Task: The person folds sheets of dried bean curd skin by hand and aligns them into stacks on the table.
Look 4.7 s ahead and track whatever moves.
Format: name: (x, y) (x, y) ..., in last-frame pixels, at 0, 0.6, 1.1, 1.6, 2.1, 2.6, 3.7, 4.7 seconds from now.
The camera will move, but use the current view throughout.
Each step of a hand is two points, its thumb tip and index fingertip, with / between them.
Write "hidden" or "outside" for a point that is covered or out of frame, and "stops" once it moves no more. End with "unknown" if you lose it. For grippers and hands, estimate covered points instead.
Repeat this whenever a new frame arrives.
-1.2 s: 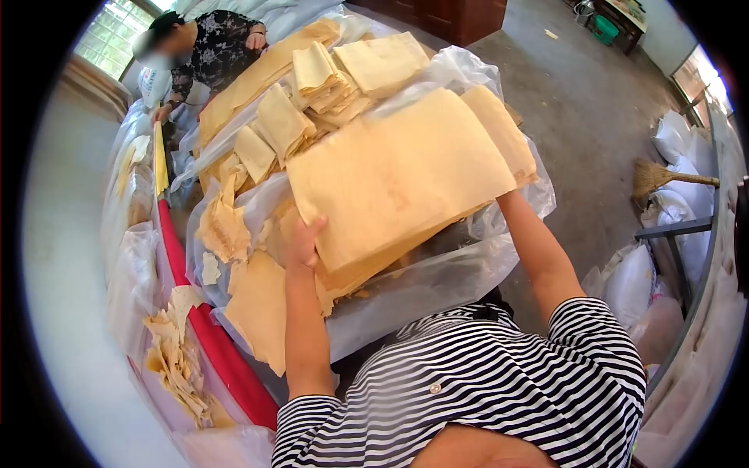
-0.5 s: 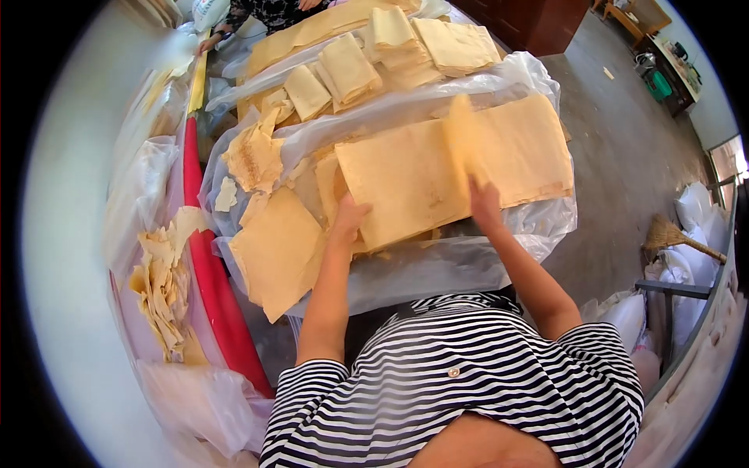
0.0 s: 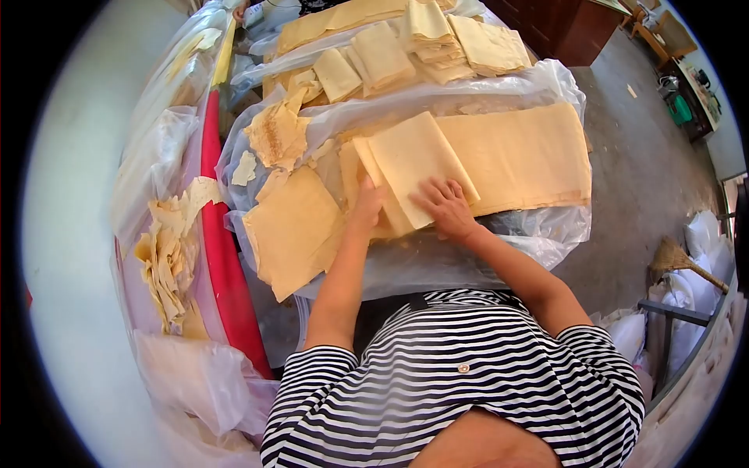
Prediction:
folded sheet of dried bean curd skin: (415, 167) (412, 171) (434, 160) (425, 166) (424, 153) (344, 68) (327, 73) (327, 73)
left hand: (390, 183)/(388, 169) (391, 189)/(373, 176) (435, 169)/(429, 152) (441, 178)/(435, 148) (406, 142)/(401, 122) (327, 89)/(324, 89) unknown
right hand: (432, 213)/(413, 196) (439, 233)/(426, 203) (463, 180)/(459, 183) (469, 175)/(481, 154) (470, 161)/(469, 156) (448, 165)/(445, 147) (440, 207)/(435, 186) (401, 229)/(399, 202)

